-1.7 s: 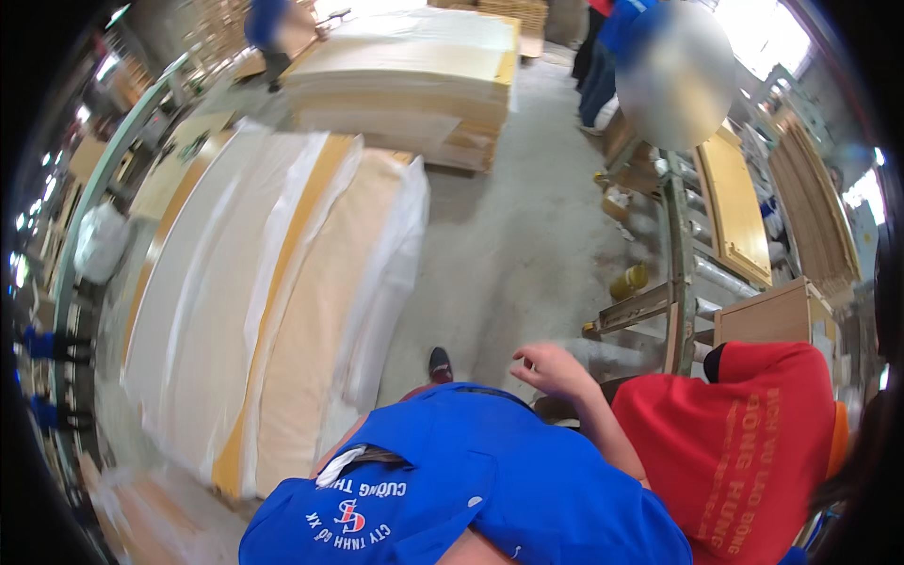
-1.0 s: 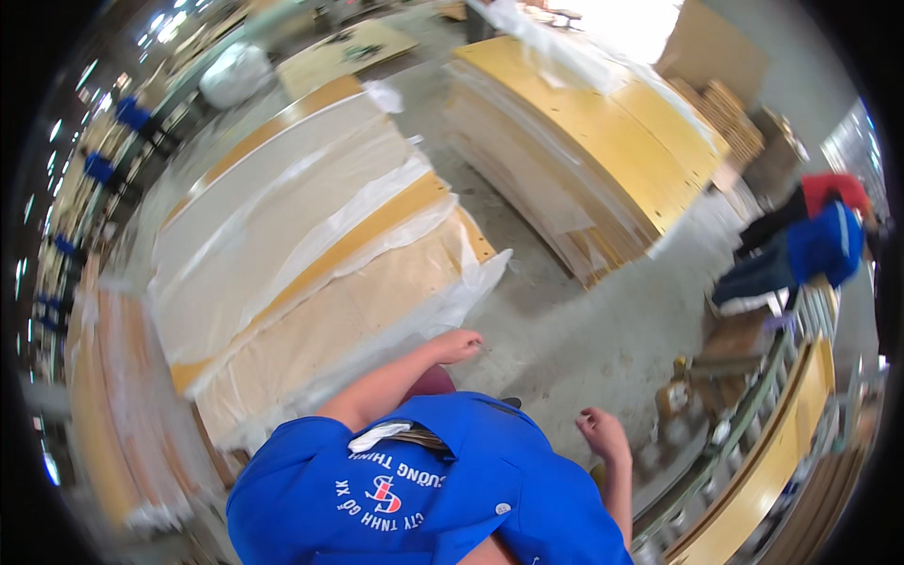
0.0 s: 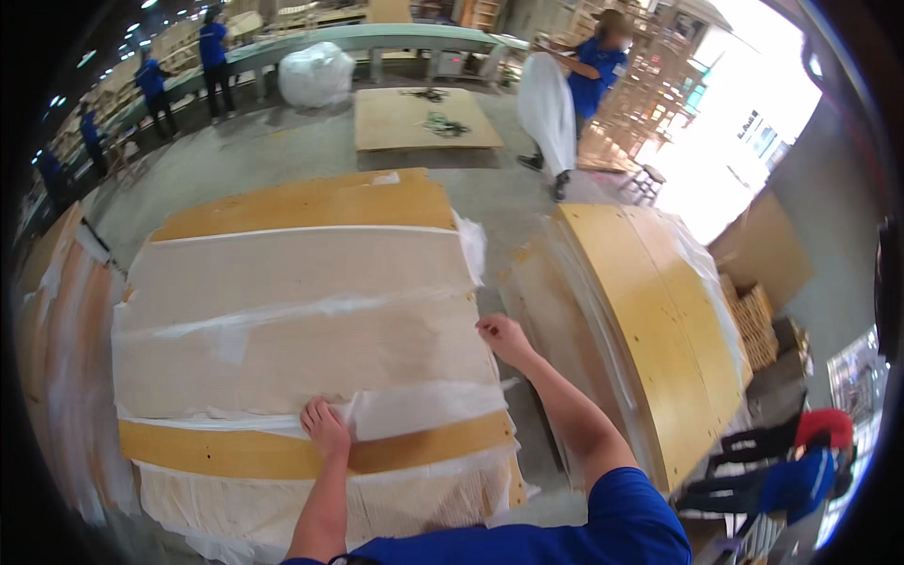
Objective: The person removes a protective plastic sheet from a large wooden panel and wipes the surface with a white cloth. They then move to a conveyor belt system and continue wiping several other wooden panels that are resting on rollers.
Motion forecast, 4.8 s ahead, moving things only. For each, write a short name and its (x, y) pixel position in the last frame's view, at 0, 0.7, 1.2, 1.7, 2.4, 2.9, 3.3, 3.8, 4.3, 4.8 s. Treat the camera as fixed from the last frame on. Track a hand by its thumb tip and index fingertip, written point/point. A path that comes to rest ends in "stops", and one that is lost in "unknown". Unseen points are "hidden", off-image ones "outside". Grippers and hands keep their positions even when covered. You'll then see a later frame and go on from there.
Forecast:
large white protective sheet: (304, 328) (296, 335) (322, 407) (207, 525) (747, 456) (662, 490) (678, 519) (658, 562) (712, 478) (691, 527)
left hand: (333, 409)/(325, 401) (349, 397)/(344, 392) (249, 458)/(248, 443) outside (530, 496)/(515, 447) (705, 504)/(690, 485) (732, 499)/(728, 478) outside/(692, 561) (720, 499)/(718, 501) (703, 547)/(706, 545)
right hand: (485, 330)/(484, 324) (434, 239)/(435, 238) (416, 419)/(425, 405) outside (693, 546)/(698, 534) outside outside outside unknown

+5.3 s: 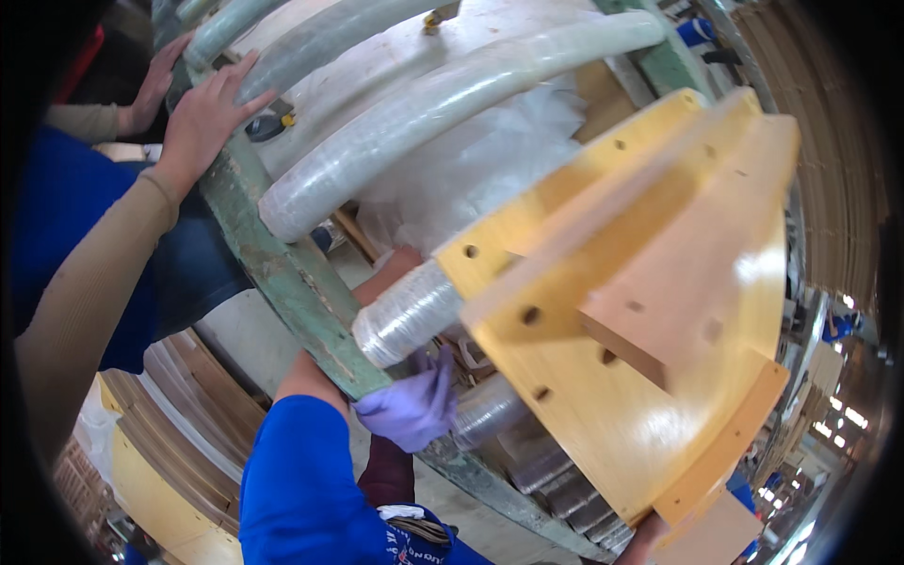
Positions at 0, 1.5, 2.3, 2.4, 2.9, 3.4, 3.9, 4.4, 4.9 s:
white glue piping bag: hidden (563, 530) outside outside outside outside outside stops
left hand: (399, 240)/(399, 225) (558, 510)/(557, 497) outside outside outside outside outside outside outside
right hand: (678, 488)/(692, 477) outside outside outside outside outside outside stops

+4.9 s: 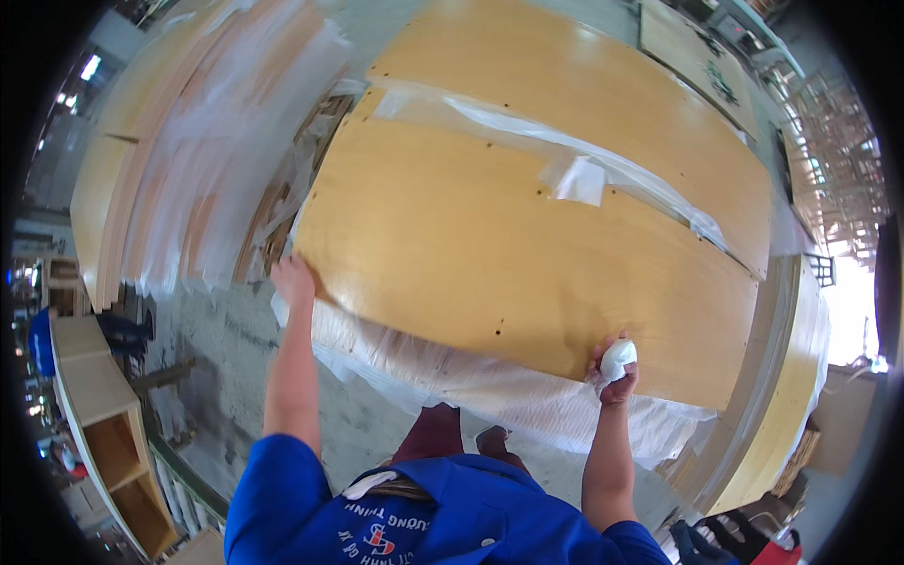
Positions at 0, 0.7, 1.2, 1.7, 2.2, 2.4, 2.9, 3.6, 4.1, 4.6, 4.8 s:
large drilled wooden panel: (516, 257) (563, 286) (603, 297) (553, 289) (552, 270) (557, 263) (532, 267) (508, 278) stops
white glue piping bag: (617, 360) (612, 372) (639, 390) (635, 347) (653, 430) (663, 432) (672, 404) (693, 381) stops
small white sheet scrap: (579, 181) (584, 177) (598, 301) (572, 352) (547, 394) (545, 395) (529, 405) (687, 316) (736, 280) (732, 285) (711, 286)
left hand: (296, 251)/(289, 258) (572, 189)/(567, 171) (585, 305)/(593, 284) (453, 391)/(457, 386) (546, 350)/(555, 364) (543, 351)/(551, 357) (515, 365)/(520, 374) (708, 300)/(701, 293) (736, 277)/(731, 271) (729, 286)/(727, 279) (731, 284)/(728, 278)
right hand: (629, 363)/(624, 330) (622, 379)/(613, 346) (653, 390)/(635, 364) (647, 361)/(646, 323) (679, 423)/(658, 401) (685, 422)/(663, 402) (688, 400)/(673, 377) (708, 379)/(698, 357) stops

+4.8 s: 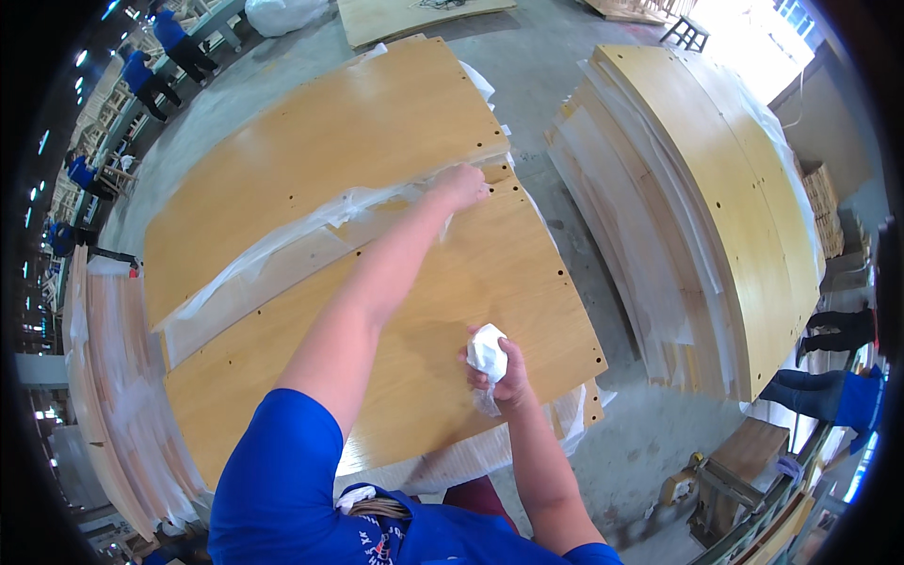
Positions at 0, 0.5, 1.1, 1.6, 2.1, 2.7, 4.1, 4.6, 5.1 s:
white glue piping bag: (487, 353) (491, 339) (265, 390) (272, 427) (315, 414) (206, 455) (207, 446) (194, 417) (191, 409)
small white sheet scrap: (446, 226) (324, 321) (325, 501) (251, 424) (237, 386) hidden hidden hidden hidden
left hand: (481, 191)/(475, 188) (307, 306)/(309, 302) (318, 496)/(331, 496) (244, 411)/(251, 407) (243, 390)/(239, 386) (269, 481)/(266, 480) (263, 457)/(265, 448) (266, 461)/(263, 455) (268, 465)/(265, 453)
right hand: (505, 335)/(471, 328) (501, 337)/(481, 311) (262, 379)/(253, 378) (270, 408)/(254, 408) (307, 398)/(301, 391) (202, 459)/(200, 443) (209, 452)/(202, 441) (193, 422)/(189, 409) (189, 416)/(188, 402)

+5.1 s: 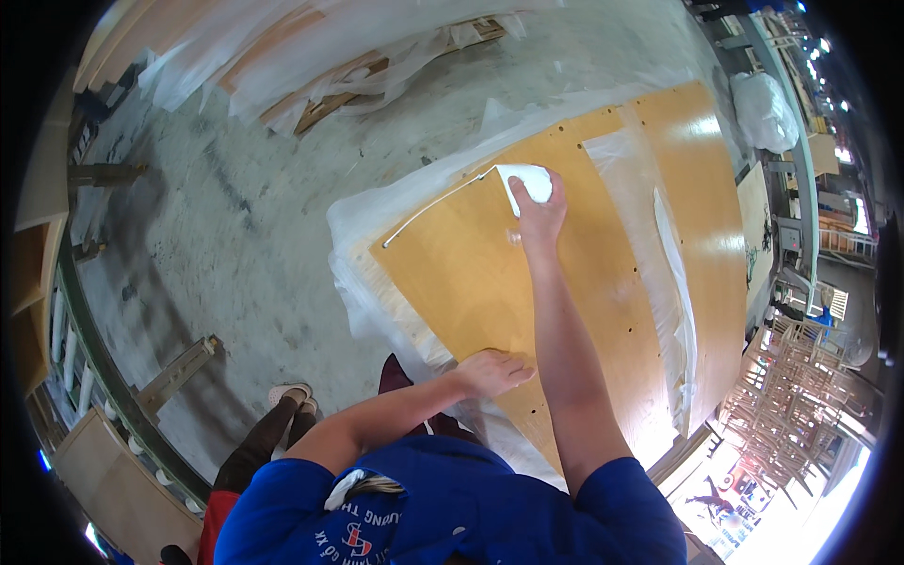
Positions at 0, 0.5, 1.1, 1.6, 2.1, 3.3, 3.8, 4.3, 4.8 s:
white glue piping bag: (525, 184) (580, 151) (583, 150) (594, 165) (594, 168) (635, 287) (646, 334) (651, 367) (654, 376)
small white sheet scrap: hidden hidden hidden hidden hidden (489, 376) (485, 370) (496, 360) (515, 389)
left hand: (514, 382)/(528, 372) (514, 387)/(529, 375) (513, 388)/(526, 376) (509, 383)/(524, 376) (505, 380)/(518, 376) (499, 369)/(511, 368) (492, 363)/(506, 360) (501, 359)/(511, 353) (514, 387)/(525, 390)
right hand: (512, 179)/(532, 171) (569, 140)/(589, 142) (573, 138)/(591, 142) (586, 154)/(602, 159) (589, 159)/(602, 163) (635, 279)/(642, 283) (649, 327)/(654, 331) (655, 360)/(655, 364) (658, 370)/(658, 373)

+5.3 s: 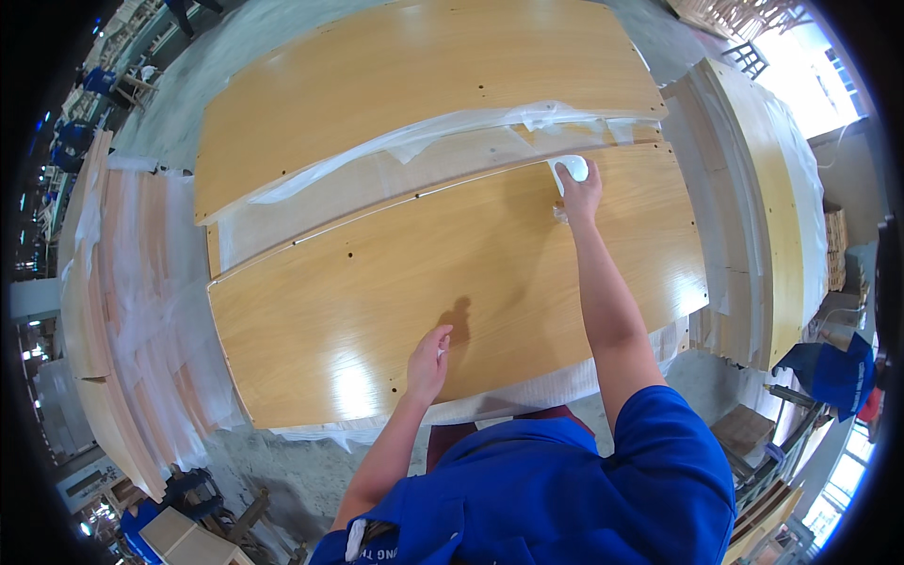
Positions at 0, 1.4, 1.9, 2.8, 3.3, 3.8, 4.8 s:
white glue piping bag: (569, 169) (665, 162) (668, 162) (681, 167) (691, 195) (701, 235) (714, 284)
left hand: (446, 340)/(448, 328) (467, 289)/(464, 294) (465, 288)/(461, 293) (462, 289)/(457, 295) (460, 288)/(456, 293) (459, 286)/(455, 289) (458, 283)/(452, 284)
right hand: (558, 163)/(572, 160) (657, 152)/(667, 156) (663, 152)/(672, 156) (677, 157)/(685, 164) (687, 186)/(694, 191) (697, 229)/(702, 231) (707, 279)/(714, 280)

